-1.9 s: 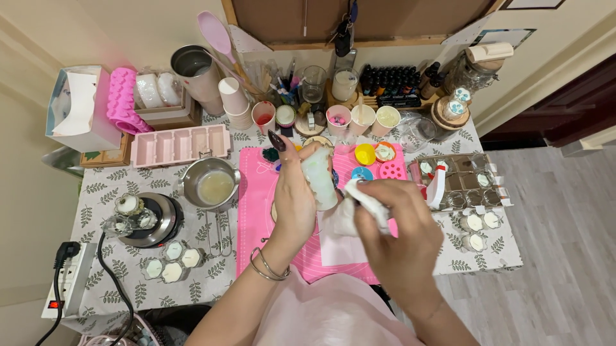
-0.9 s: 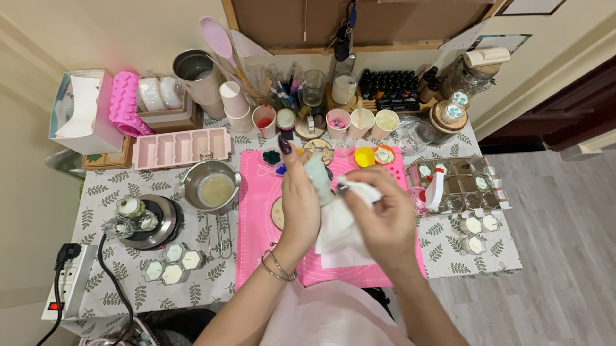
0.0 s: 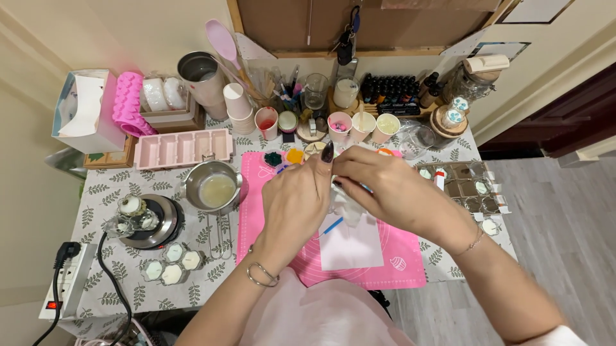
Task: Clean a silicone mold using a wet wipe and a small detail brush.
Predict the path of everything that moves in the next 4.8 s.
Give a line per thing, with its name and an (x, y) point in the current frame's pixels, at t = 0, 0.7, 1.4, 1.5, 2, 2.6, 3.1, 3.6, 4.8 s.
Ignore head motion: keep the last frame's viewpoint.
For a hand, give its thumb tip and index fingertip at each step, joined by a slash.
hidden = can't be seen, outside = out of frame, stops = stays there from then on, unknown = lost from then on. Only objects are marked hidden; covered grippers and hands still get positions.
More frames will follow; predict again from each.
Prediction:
translucent silicone mold: hidden (315, 179) (314, 173) (311, 168) (254, 173) (180, 222) (133, 253) (103, 272) (148, 238)
white wet wipe: (345, 204) (339, 186) (334, 192) (330, 220) (283, 209) (216, 243) (227, 200) (240, 206) (205, 232)
left hand: (324, 159)/(320, 168) (298, 155)/(305, 151) (295, 157)/(301, 149) (295, 155)/(301, 150) (237, 163)/(246, 169) (177, 218)/(204, 229) (106, 250)/(119, 243) (51, 273)/(109, 254) (86, 226)/(153, 222)
right hand: (341, 186)/(337, 173) (358, 158)/(349, 147) (349, 177)/(336, 165) (344, 180)/(337, 166) (267, 190)/(267, 182) (204, 237)/(204, 229) (205, 179)/(207, 176) (213, 187)/(215, 183) (217, 214)/(205, 198)

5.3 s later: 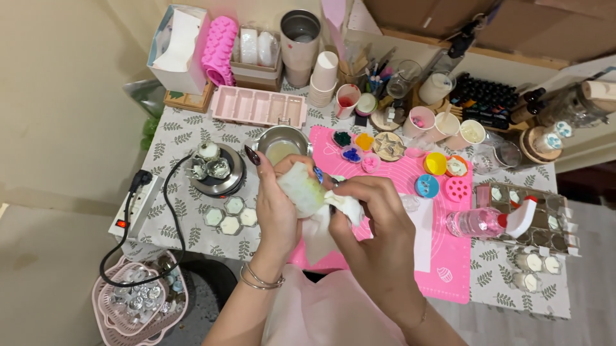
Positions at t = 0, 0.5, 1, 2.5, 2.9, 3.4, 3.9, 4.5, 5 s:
translucent silicone mold: (301, 189) (342, 181) (373, 186) (375, 184) (379, 186) (385, 180) (379, 182) (385, 178) (373, 178)
white wet wipe: (329, 221) (357, 228) (387, 247) (374, 159) (387, 164) (410, 200) (415, 201) (415, 167) (379, 146)
left hand: (255, 155)/(310, 177) (307, 148)/(354, 146) (396, 215)/(387, 157) (392, 195)/(383, 193) (389, 195)/(376, 188) (396, 189)/(384, 178) (392, 193)/(368, 190) (404, 192)/(399, 192) (399, 193)/(400, 192)
right hand: (337, 210)/(342, 189) (366, 192)/(361, 178) (400, 199)/(389, 185) (419, 187)/(409, 166) (410, 195)/(399, 176) (410, 186)/(408, 169) (426, 184)/(407, 167) (435, 150)/(420, 143) (422, 187)/(421, 169)

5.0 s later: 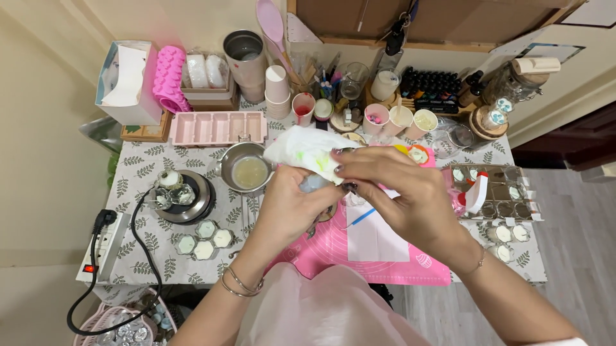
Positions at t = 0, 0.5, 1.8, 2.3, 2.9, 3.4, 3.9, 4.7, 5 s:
translucent silicone mold: (315, 182) (314, 181) (323, 178) (327, 161) (335, 172) (340, 175) (332, 170) (338, 176) (337, 175)
white wet wipe: (308, 151) (297, 155) (306, 153) (304, 132) (325, 129) (329, 149) (335, 138) (348, 116) (352, 104)
left hand: (340, 192)/(342, 190) (332, 184)/(325, 183) (342, 182)/(336, 192) (345, 169)/(343, 163) (359, 184)/(352, 166) (355, 184)/(339, 154) (351, 180)/(337, 146) (359, 189)/(354, 147) (358, 185)/(336, 167)
right hand: (355, 183)/(349, 166) (338, 177)/(338, 160) (344, 170)/(344, 156) (365, 148)/(359, 141) (372, 146)/(362, 140) (368, 157)/(359, 148) (371, 159)/(364, 150) (365, 165)/(361, 131) (379, 148)/(371, 133)

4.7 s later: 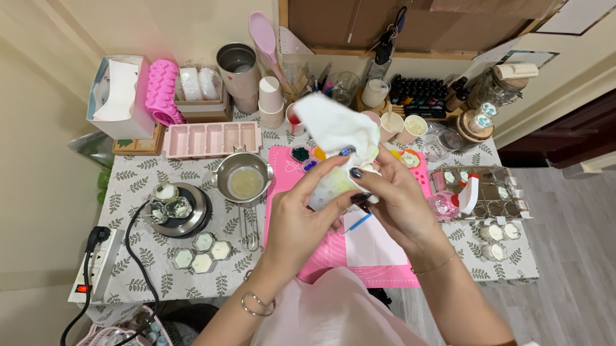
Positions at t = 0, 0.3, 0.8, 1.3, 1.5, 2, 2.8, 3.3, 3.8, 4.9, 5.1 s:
translucent silicone mold: (332, 188) (330, 187) (328, 196) (324, 211) (327, 210) (322, 214) (314, 206) (309, 207) (313, 202) (318, 210) (315, 211)
white wet wipe: (339, 130) (342, 118) (305, 157) (301, 173) (299, 178) (295, 187) (286, 164) (309, 177) (322, 141) (343, 167) (337, 165)
left hand: (353, 200)/(346, 159) (351, 196)/(330, 179) (341, 207)/(327, 177) (320, 211)/(317, 194) (321, 218)/(311, 193) (323, 224)/(310, 197) (339, 209)/(320, 174) (336, 219)/(327, 171) (339, 217)/(305, 181) (339, 229)/(315, 184) (330, 234)/(311, 188)
right hand: (357, 176)/(351, 143) (370, 159)/(361, 144) (349, 182)/(341, 172) (339, 192)/(330, 184) (342, 192)/(328, 185) (333, 195)/(317, 194) (329, 187)/(319, 189) (326, 190)/(315, 185) (344, 191)/(330, 170) (346, 201)/(335, 196) (340, 208)/(332, 201)

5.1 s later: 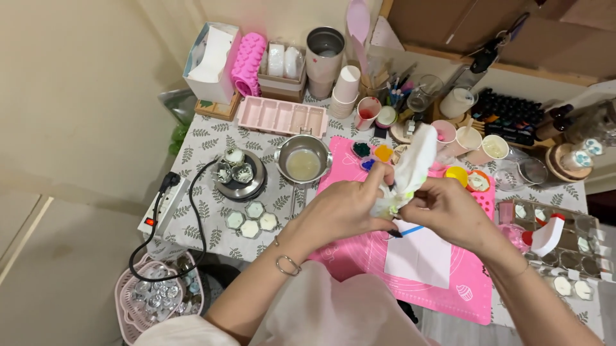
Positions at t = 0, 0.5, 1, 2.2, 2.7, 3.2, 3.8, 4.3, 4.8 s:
translucent silicone mold: (383, 205) (377, 203) (367, 202) (360, 190) (367, 192) (372, 192) (379, 192) (379, 188) (386, 180)
white wet wipe: (414, 165) (400, 156) (383, 154) (388, 161) (393, 167) (395, 170) (412, 173) (410, 171) (414, 158)
left hand: (392, 232)/(386, 180) (382, 222)/(378, 177) (377, 221)/(367, 178) (382, 211)/(355, 167) (392, 217)/(360, 164) (357, 165)/(349, 162) (365, 169)/(356, 161) (373, 156)/(366, 149) (383, 155)/(370, 145)
right hand: (406, 210)/(398, 201) (389, 211)/(390, 199) (382, 200)/(374, 188) (408, 186)/(393, 170) (399, 191)/(383, 173) (409, 195)/(393, 180) (390, 211)/(382, 194) (387, 207)/(377, 194) (385, 195)/(378, 194)

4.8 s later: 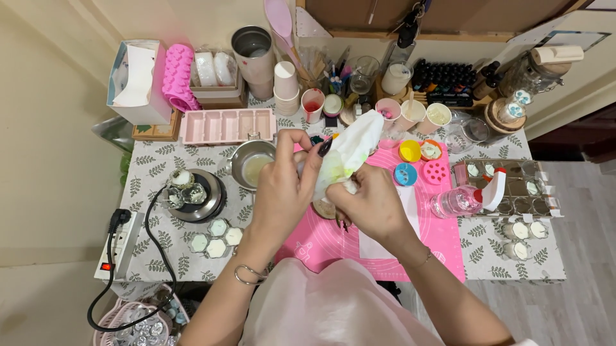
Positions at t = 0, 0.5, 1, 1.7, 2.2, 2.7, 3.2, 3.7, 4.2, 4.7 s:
translucent silicone mold: (327, 176) (319, 178) (329, 185) (326, 216) (298, 204) (308, 200) (317, 191) (324, 199) (328, 192) (327, 188)
white wet wipe: (354, 146) (352, 172) (352, 158) (325, 188) (343, 191) (351, 168) (350, 163) (342, 155) (344, 162) (348, 153)
left hand: (319, 151)/(304, 144) (299, 151)/(290, 143) (341, 195)/(331, 150) (359, 234)/(334, 198) (330, 200)/(309, 186) (329, 196)/(314, 189) (332, 198)/(319, 176) (336, 205)/(325, 190) (335, 197)/(326, 184) (337, 194)/(326, 178)
right hand: (334, 189)/(329, 189) (368, 186)/(348, 170) (361, 186)/(348, 165) (352, 198)/(334, 186) (359, 197)/(351, 185) (368, 205)/(365, 160) (348, 204)/(339, 176) (340, 191)/(338, 182) (354, 190)/(347, 181) (343, 186)/(344, 182)

